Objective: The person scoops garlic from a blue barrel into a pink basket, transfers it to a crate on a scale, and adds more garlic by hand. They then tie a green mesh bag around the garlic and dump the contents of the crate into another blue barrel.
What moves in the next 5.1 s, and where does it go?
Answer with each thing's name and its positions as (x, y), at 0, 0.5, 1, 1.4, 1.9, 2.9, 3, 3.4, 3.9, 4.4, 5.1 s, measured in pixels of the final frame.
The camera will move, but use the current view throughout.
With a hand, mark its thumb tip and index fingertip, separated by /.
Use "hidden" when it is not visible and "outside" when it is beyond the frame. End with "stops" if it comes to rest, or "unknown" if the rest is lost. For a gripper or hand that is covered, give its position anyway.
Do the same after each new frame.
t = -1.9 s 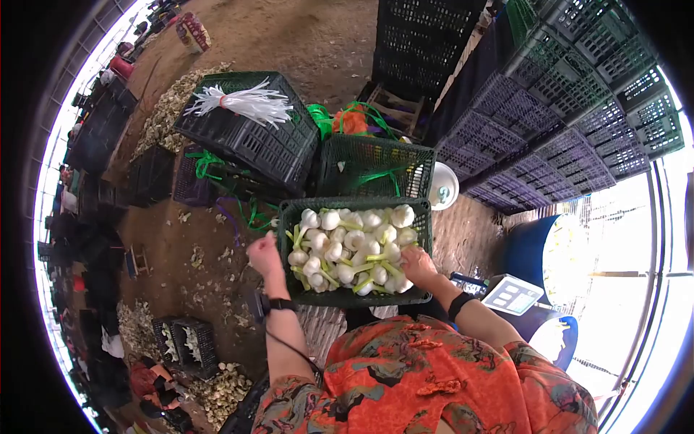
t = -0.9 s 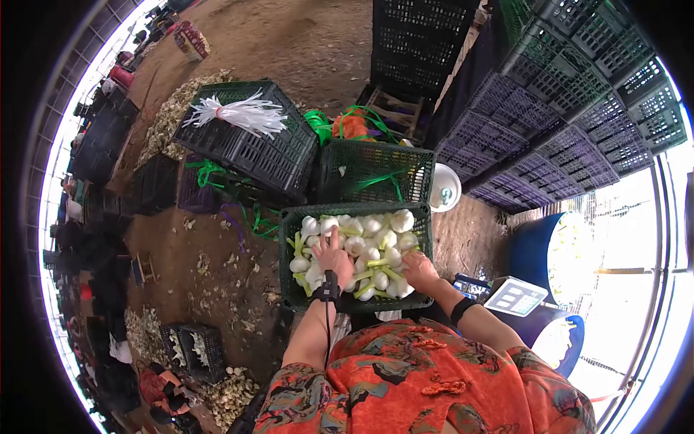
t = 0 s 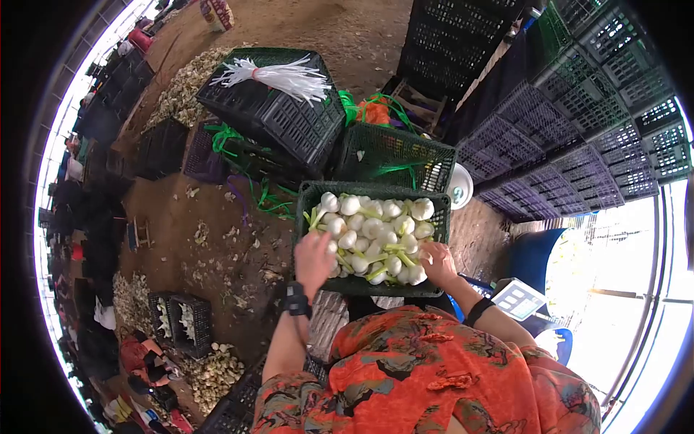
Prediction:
white plastic tie strip: hidden hidden (292, 95) (363, 149) (405, 203) (452, 270) (452, 267) (459, 260) (457, 220) (454, 213) (447, 213)
left hand: (328, 254)/(329, 238) (362, 283)/(353, 258) (295, 95)/(302, 109) (384, 204)/(384, 209) (283, 265)/(293, 264) (287, 269)/(290, 274) (285, 269)/(288, 275) (288, 204)/(278, 206) (295, 183)/(297, 191) (290, 172)/(291, 180) (422, 210)/(419, 209)
right hand: (424, 258)/(423, 247) (427, 260)/(425, 255) (429, 256)/(428, 254) (429, 237)/(423, 233) (458, 272)/(456, 276) (445, 271)/(447, 275) (440, 270)/(446, 271) (455, 271)/(453, 276) (451, 211)/(444, 215) (449, 210)/(442, 209) (439, 212)/(434, 214)

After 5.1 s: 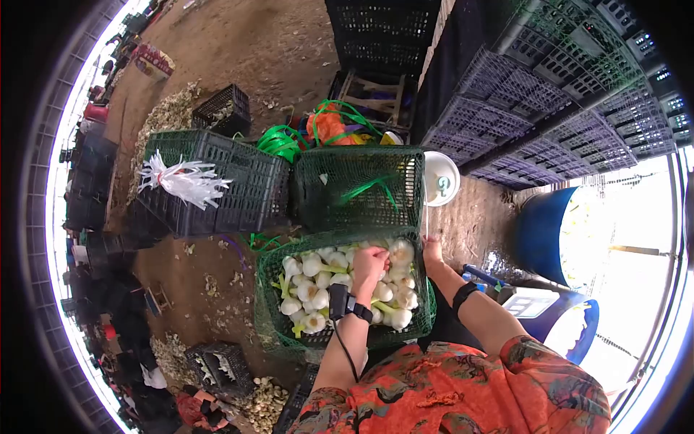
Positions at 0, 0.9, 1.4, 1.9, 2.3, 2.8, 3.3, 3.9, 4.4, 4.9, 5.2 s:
green mesh bag: (343, 286) (342, 291) (344, 293) (345, 300) (347, 301) (361, 294) (340, 308) (348, 319) (351, 310) (348, 310) (345, 311)
white plastic tie strip: (427, 230) (430, 230) (428, 226) (436, 216) (430, 234) (429, 222) (401, 311) (427, 236) (450, 260) (469, 278) (425, 304)
left hand: (390, 252)/(387, 249) (395, 260)/(394, 261) (221, 305)/(208, 294) (320, 245)/(302, 223) (329, 285)/(325, 278) (401, 246)/(393, 226) (368, 319)/(375, 309) (285, 330)/(259, 324) (274, 320)/(271, 314) (268, 318)/(265, 313) (278, 321)/(284, 321)
right hand: (417, 232)/(413, 236) (420, 230)/(417, 234) (419, 226)/(418, 233) (427, 225)/(427, 229) (427, 244)/(436, 237) (422, 210)/(425, 216) (426, 306)/(415, 295) (422, 251)/(424, 247) (416, 265)/(415, 262) (451, 272)/(447, 273) (421, 323)/(430, 316)

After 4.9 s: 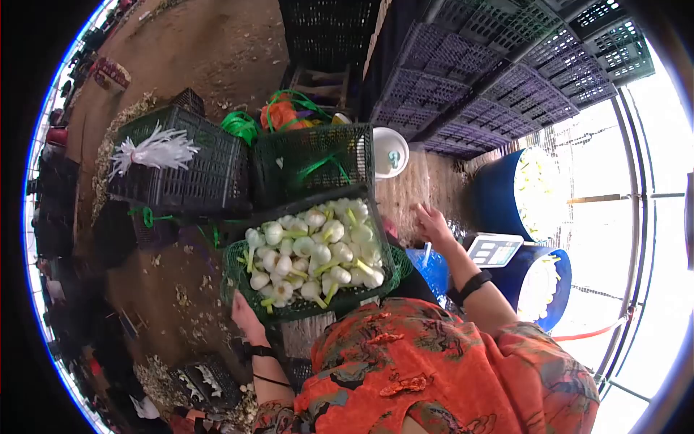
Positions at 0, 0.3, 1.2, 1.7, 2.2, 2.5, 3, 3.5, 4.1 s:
green mesh bag: (314, 256) (314, 257) (298, 269) (297, 277) (308, 267) (308, 266) (312, 260) stops
white plastic tie strip: (426, 219) (389, 255) (358, 248) (448, 196) (385, 193) (408, 237) (415, 244) (424, 244) (418, 245)
left hand: (239, 292)/(235, 290) (249, 291)/(255, 292) (222, 298)/(227, 297) (330, 316)/(318, 297) (347, 309)/(347, 308) (354, 289)/(355, 283) (370, 273)/(367, 264) (369, 252)/(367, 252) (370, 260)/(368, 250)
right hand: (408, 215)/(405, 219) (389, 274)/(397, 268) (351, 276)/(352, 282) (411, 221)/(412, 206) (373, 220)/(374, 222) (397, 254)/(401, 253) (402, 259)/(405, 256) (409, 262)/(411, 260) (404, 265)/(407, 262)

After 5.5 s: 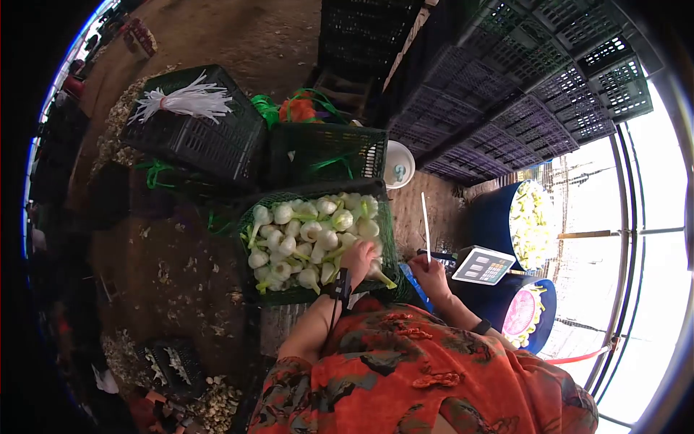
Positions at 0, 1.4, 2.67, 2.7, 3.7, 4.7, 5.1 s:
white plastic tie strip: (428, 247) (416, 252) (414, 253) (413, 253) (382, 210) (328, 297) (332, 289)
left hand: (374, 251)/(372, 247) (362, 279)/(373, 264) (337, 269)/(331, 260) (341, 273)/(335, 260) (298, 240)/(298, 240) (291, 251)/(297, 256) (311, 285)/(312, 285)
right hand: (410, 264)/(411, 264) (405, 270)/(407, 270) (404, 270)/(405, 272) (402, 271)/(404, 272) (381, 232)/(379, 228) (330, 289)/(334, 284) (340, 284)/(334, 275)

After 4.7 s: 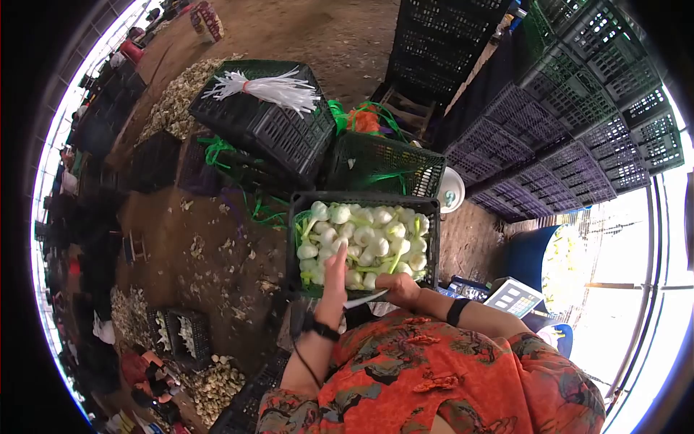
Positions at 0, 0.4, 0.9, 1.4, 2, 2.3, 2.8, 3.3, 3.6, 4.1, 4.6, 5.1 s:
white plastic tie strip: (372, 297) (377, 291) (368, 275) (373, 269) (360, 279) (352, 284) (340, 293) (334, 295) (335, 302) (404, 296) (380, 288) (364, 261)
left hand: (349, 248)/(353, 254) (358, 284)/(358, 284) (358, 299)/(346, 275) (370, 292)/(365, 276) (354, 275)/(359, 268) (333, 267)/(334, 272) (333, 245)/(382, 267) (358, 241)/(389, 274) (372, 262)/(384, 278) (377, 259)/(379, 279) (378, 267)/(375, 280) (379, 269)/(373, 285)
right hand: (377, 290)/(380, 287) (385, 288)/(383, 278) (373, 286)/(370, 276) (364, 281)/(358, 274) (362, 275)/(346, 259) (363, 271)/(351, 268) (368, 291)/(364, 283) (354, 297)/(353, 285) (352, 306)/(351, 289) (454, 301)/(447, 295) (397, 287)/(399, 287) (360, 240)/(356, 236)

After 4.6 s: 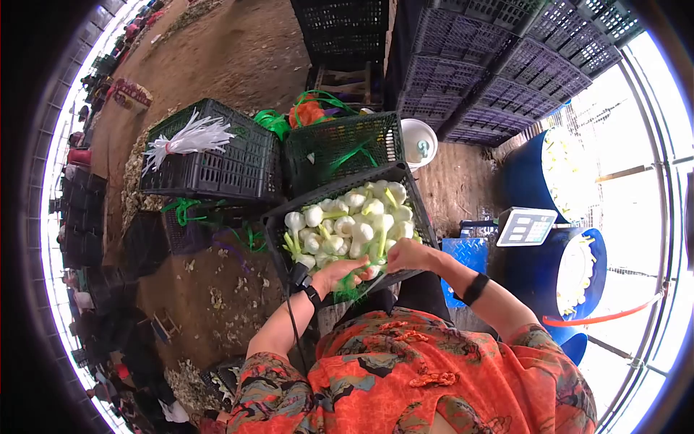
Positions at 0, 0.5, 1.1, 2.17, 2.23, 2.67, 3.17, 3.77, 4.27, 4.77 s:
green mesh bag: (352, 231) (347, 233) (344, 238) (344, 241) (345, 241) (344, 240) (343, 243) (350, 250) (348, 244) (343, 244)
white plastic tie strip: (376, 277) (350, 257) (376, 269) (373, 259) (370, 254) (376, 263) (383, 273) (381, 273) (380, 272) (361, 254)
left hand: (366, 257)/(370, 270) (368, 257)/(369, 275) (360, 255)/(358, 261) (352, 274)/(360, 266) (347, 274)/(365, 267) (376, 288)/(360, 265) (356, 262)/(358, 266) (380, 278)/(375, 271) (356, 258)/(363, 271) (353, 263)/(365, 269)
right hand: (391, 271)/(395, 268) (336, 238)/(331, 235) (385, 271)/(386, 274) (376, 236)/(389, 241) (370, 233)/(376, 237) (323, 274)/(325, 269) (383, 270)/(383, 271) (356, 285)/(348, 290) (388, 261)/(389, 261) (365, 233)/(358, 223)

